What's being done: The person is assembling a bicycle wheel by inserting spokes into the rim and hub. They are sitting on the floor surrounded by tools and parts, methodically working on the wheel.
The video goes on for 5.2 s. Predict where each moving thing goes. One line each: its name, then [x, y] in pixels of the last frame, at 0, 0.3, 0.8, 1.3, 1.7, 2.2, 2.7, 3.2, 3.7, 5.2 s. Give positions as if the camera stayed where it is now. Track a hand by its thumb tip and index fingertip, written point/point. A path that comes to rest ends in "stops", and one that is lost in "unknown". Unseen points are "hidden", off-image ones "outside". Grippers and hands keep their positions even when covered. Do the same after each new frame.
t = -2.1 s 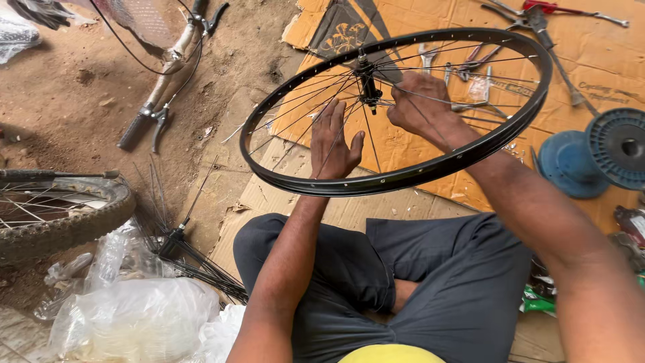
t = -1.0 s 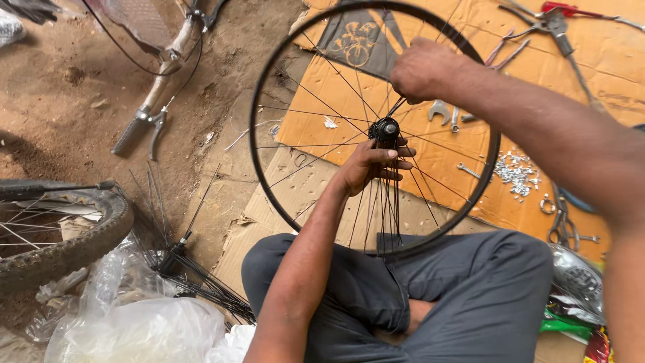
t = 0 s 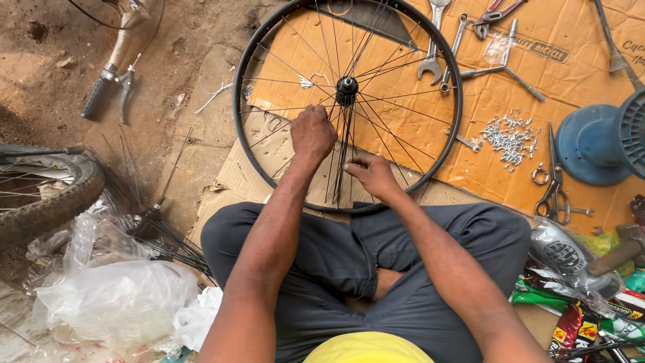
black spoked bicycle wheel: [348, 101] [345, 98] [348, 99] [346, 95] [346, 96] [347, 93] [346, 95] [345, 99] [355, 97] [330, 94]
left hand: [325, 118]/[323, 117] [329, 122]/[320, 111] [337, 121]/[323, 109] [334, 125]/[322, 112] [329, 119]/[322, 109] [341, 121]/[327, 105] [345, 121]/[331, 104] [358, 116]/[348, 116] [355, 157]/[348, 155] [380, 172]/[375, 179]
right hand: [345, 165]/[347, 161] [448, 113]/[414, 118] [397, 103]/[395, 102] [363, 87]/[358, 103] [358, 146]/[363, 162] [385, 135]/[393, 141] [372, 137]/[382, 131] [386, 151]/[369, 165] [359, 190]/[363, 186] [389, 161]/[390, 159]

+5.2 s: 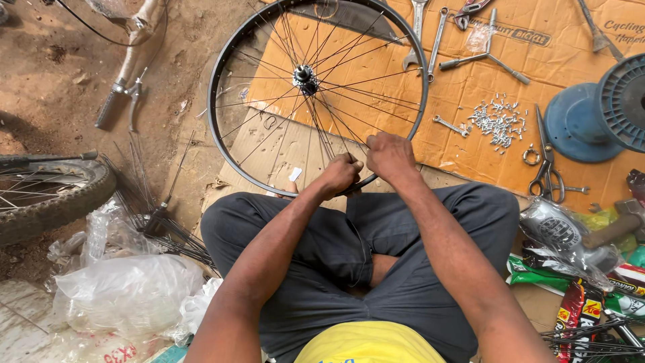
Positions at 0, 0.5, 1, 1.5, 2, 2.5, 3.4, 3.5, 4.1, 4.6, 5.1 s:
left hand: [364, 161]/[360, 168] [363, 154]/[354, 159] [362, 157]/[355, 162] [357, 152]/[354, 150] [308, 115]/[302, 102] [332, 108]/[323, 99] [297, 132]/[294, 130] [291, 129]/[278, 121] [347, 130]/[349, 122] [365, 169]/[358, 170] [370, 149]/[361, 152]
right hand: [372, 150]/[374, 149] [399, 165]/[397, 158] [397, 165]/[394, 157] [368, 165]/[364, 162] [359, 166]/[356, 164] [357, 166]/[354, 164] [361, 165]/[359, 163] [361, 165]/[358, 163] [373, 173]/[369, 169] [381, 172]/[381, 172] [375, 174]/[376, 171]

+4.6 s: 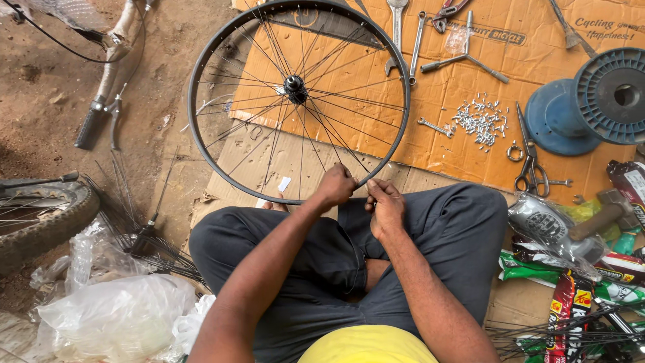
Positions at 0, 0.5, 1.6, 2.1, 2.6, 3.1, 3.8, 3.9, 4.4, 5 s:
left hand: [356, 179]/[349, 180] [360, 159]/[350, 162] [360, 159]/[352, 161] [362, 173]/[358, 174] [360, 169]/[351, 174] [345, 184]/[332, 189] [339, 193]/[334, 191] [335, 183]/[328, 182] [341, 182]/[335, 190] [347, 179]/[349, 180]
right hand: [372, 181]/[372, 182] [366, 184]/[367, 180] [364, 181]/[371, 178] [361, 185]/[363, 183] [362, 183]/[364, 182] [346, 197]/[347, 197] [379, 189]/[378, 183] [362, 204]/[359, 200] [335, 202]/[335, 203] [319, 204]/[321, 203]

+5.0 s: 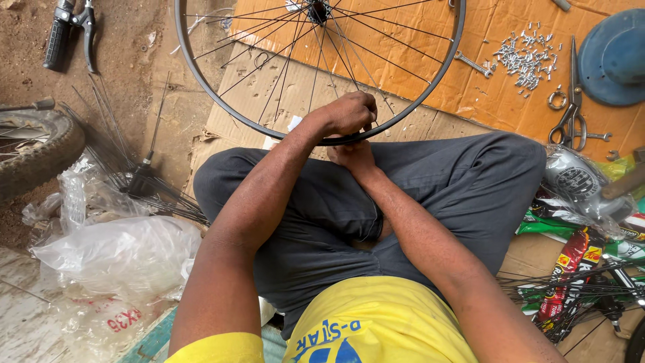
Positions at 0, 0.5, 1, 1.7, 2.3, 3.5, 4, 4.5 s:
black spoked bicycle wheel: [319, 20] [321, 18] [321, 12] [335, 7] [333, 12] outside stops
left hand: [368, 116]/[369, 117] [357, 92]/[363, 68] [380, 97]/[368, 74] [385, 109]/[384, 110] [395, 109]/[390, 117] [392, 114]/[384, 117] [389, 112]/[379, 117] [388, 108]/[375, 115]
right hand: [331, 144]/[334, 143] [330, 137]/[331, 128] [336, 160]/[341, 154] [386, 135]/[387, 131] [393, 127]/[397, 124] [387, 124]/[393, 120] [387, 122]/[391, 119] [386, 125]/[387, 119]

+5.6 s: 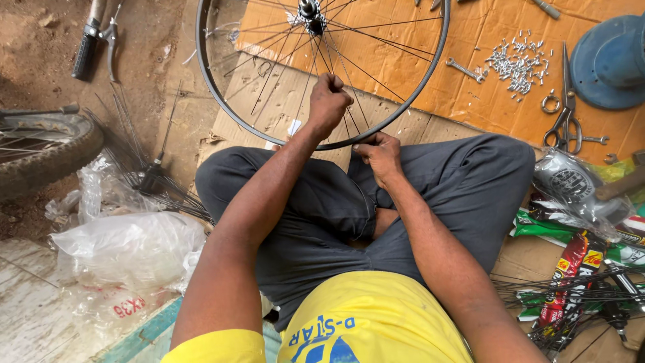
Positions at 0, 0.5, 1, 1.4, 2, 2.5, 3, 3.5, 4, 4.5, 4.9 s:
left hand: [350, 99]/[340, 87] [333, 112]/[340, 89] [356, 137]/[347, 134] [372, 132]/[362, 128] [378, 116]/[372, 117] [379, 120]/[373, 124] stops
right hand: [356, 147]/[359, 145] [398, 124]/[396, 120] [395, 126]/[398, 118] [407, 117]/[404, 112] [388, 133]/[387, 128] [381, 135]/[383, 132] [378, 134]/[384, 132] [377, 133]/[380, 131] [377, 132]/[382, 130] [375, 132]/[380, 131] [372, 133]/[375, 132]

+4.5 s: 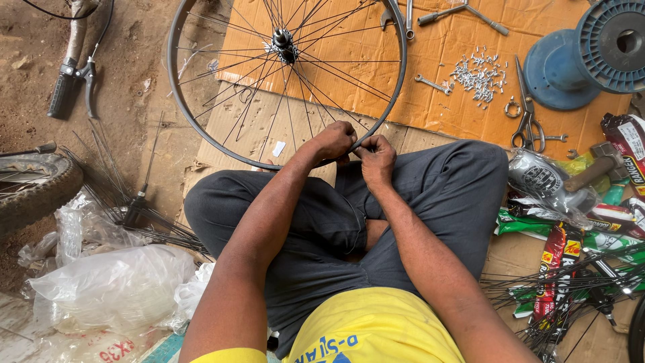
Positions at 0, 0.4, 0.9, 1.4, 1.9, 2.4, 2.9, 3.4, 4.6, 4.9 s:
black spoked bicycle wheel: [286, 53] [286, 50] [288, 53] [287, 57] [289, 55] [289, 56] [291, 55] [289, 61] [275, 61] [276, 66]
left hand: [352, 136]/[352, 140] [356, 137]/[353, 141] [357, 134]/[350, 140] [357, 137]/[349, 140] [360, 136]/[357, 137] [358, 136]/[353, 139] [361, 137]/[351, 144] [328, 155]/[327, 157] [237, 46]/[240, 52] [241, 31]/[225, 30]
right hand: [357, 147]/[362, 147] [354, 149]/[357, 148] [353, 150]/[356, 149] [354, 149]/[357, 150] [357, 148]/[357, 151] [366, 150]/[367, 145] [391, 130]/[389, 127] [388, 128]/[391, 131] [366, 126]/[358, 132] [357, 133]/[355, 135]

